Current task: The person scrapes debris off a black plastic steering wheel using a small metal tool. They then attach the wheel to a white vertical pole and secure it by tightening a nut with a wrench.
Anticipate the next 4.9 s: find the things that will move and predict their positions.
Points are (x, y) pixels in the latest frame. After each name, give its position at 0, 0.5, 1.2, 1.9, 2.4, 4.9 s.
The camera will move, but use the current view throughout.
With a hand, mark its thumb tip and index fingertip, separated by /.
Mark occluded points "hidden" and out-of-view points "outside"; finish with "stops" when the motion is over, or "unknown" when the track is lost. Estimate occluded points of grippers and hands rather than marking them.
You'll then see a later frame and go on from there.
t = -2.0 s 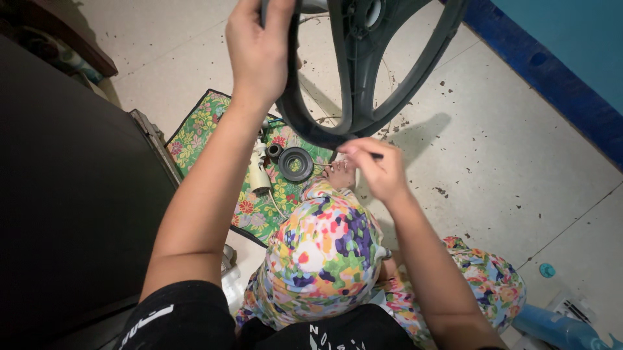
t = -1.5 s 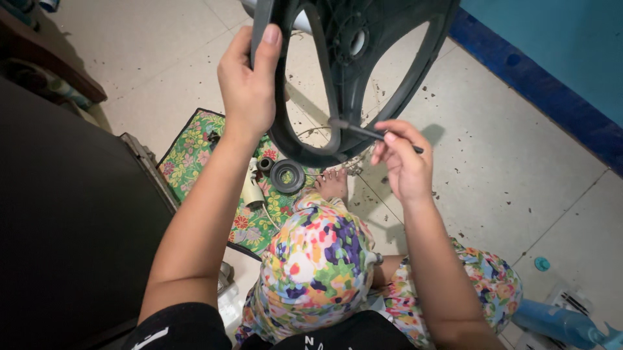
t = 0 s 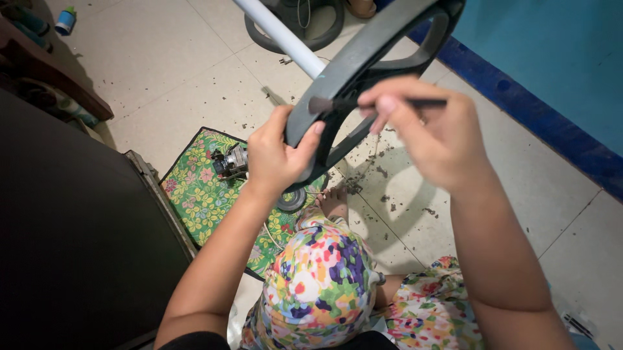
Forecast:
dark wheel-shaped base with white pole: (358, 86) (349, 107) (353, 90) (381, 107) (419, 97) (184, 58)
thin black brush: (378, 103) (490, 51) (482, 90) (490, 132) (574, 112) (448, 198)
left hand: (320, 124)/(299, 113) (296, 126)/(285, 124) (311, 143)/(289, 124) (338, 185)/(345, 152) (335, 192)/(355, 172) (145, 6)/outside
right hand: (401, 93)/(390, 98) (502, 56)/(489, 42) (520, 82)/(490, 82) (487, 132)/(484, 125) (540, 126)/(573, 110) (441, 204)/(446, 199)

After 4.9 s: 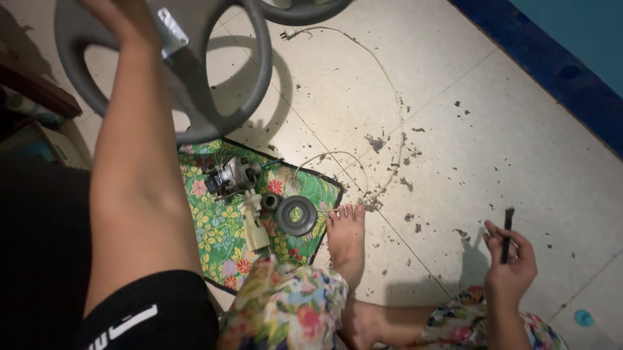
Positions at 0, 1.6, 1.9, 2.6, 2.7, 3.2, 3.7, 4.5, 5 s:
dark wheel-shaped base with white pole: (177, 51) outside (420, 102) (419, 195) (415, 194) (420, 187) stops
thin black brush: (506, 235) (501, 250) (524, 258) (494, 274) stops
left hand: outside outside (393, 6)/outside (481, 162)/(470, 131) (477, 158)/(465, 125) (447, 155)/(436, 117) (374, 229)/(406, 280) (316, 327)/(343, 318) (237, 269)/(267, 242)
right hand: (494, 237)/(501, 232) (489, 254)/(483, 241) (498, 261)/(495, 254) (486, 267)/(482, 261) (487, 269)/(485, 262) (513, 281)/(513, 266) (425, 240)/(415, 224) outside/(389, 336) outside

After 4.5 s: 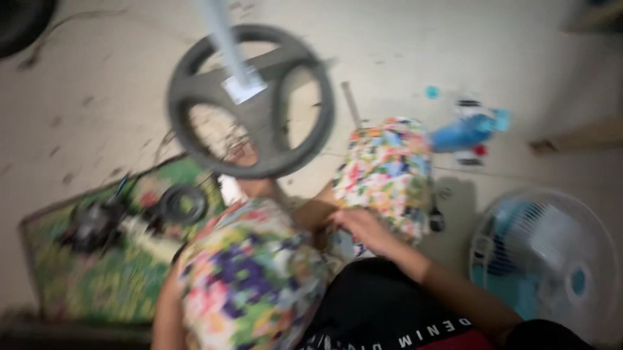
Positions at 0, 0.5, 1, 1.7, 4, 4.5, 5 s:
stubby black and grey screwdriver: (437, 218) (435, 217) (406, 131) (281, 70) (262, 57) (264, 57) (257, 54)
left hand: (217, 262)/(252, 238) (161, 290)/(172, 248) (220, 260)/(219, 269) outside outside unknown
right hand: (355, 227)/(346, 222) (424, 222)/(440, 209) (397, 137)/(409, 118) (286, 83)/(284, 65) (281, 64)/(265, 53) (277, 69)/(265, 53) (273, 67)/(262, 48)

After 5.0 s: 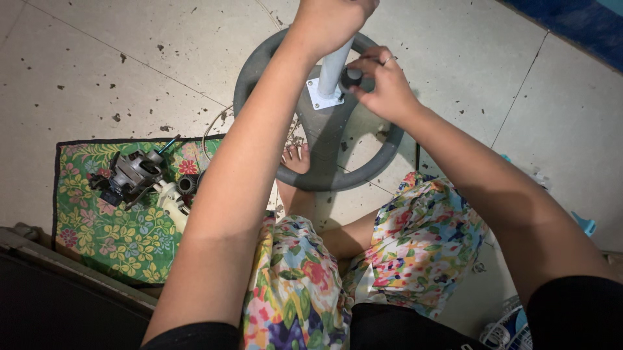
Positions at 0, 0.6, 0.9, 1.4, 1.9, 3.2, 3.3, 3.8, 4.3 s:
stubby black and grey screwdriver: (350, 78) (350, 83) (346, 80) (349, 81) (363, 79) (347, 75) stops
left hand: (371, 1)/(364, 5) (362, 3)/outside (361, 2)/outside (353, 2)/outside (351, 177)/(344, 163) outside outside outside outside
right hand: (353, 90)/(350, 67) (347, 93)/(346, 75) (355, 88)/(345, 70) (350, 89)/(347, 70) (359, 84)/(365, 65) (342, 84)/(345, 62) (348, 85)/(345, 65) (347, 86)/(344, 66) (348, 86)/(349, 64)

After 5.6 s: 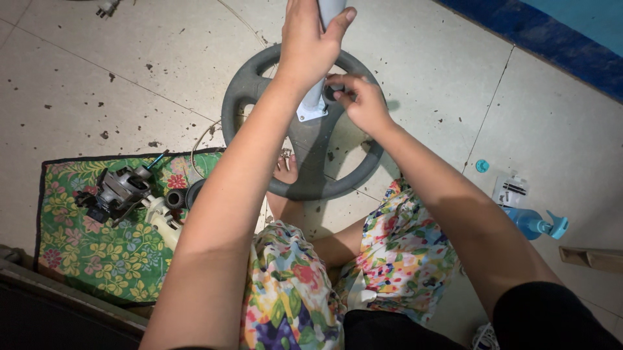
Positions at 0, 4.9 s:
left hand: (348, 14)/outside (344, 27)/(336, 35)

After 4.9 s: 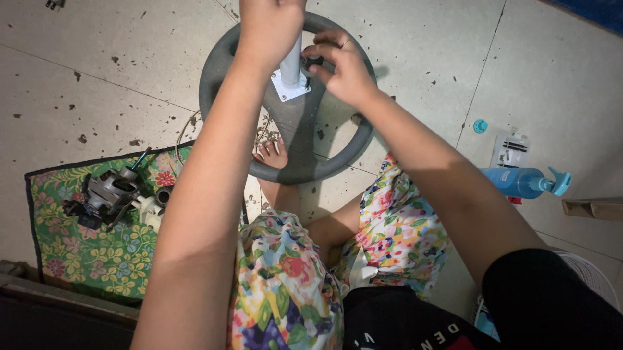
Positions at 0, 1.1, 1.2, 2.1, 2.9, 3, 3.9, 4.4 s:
left hand: outside (299, 106)/(304, 82) (299, 106)/(305, 82) (300, 109)/(304, 86) stops
right hand: (313, 71)/(307, 57) (309, 68)/(315, 44) (310, 71)/(309, 47) (319, 71)/(307, 57) (317, 70)/(304, 54) (318, 70)/(303, 57) (311, 70)/(308, 51) (311, 68)/(311, 46)

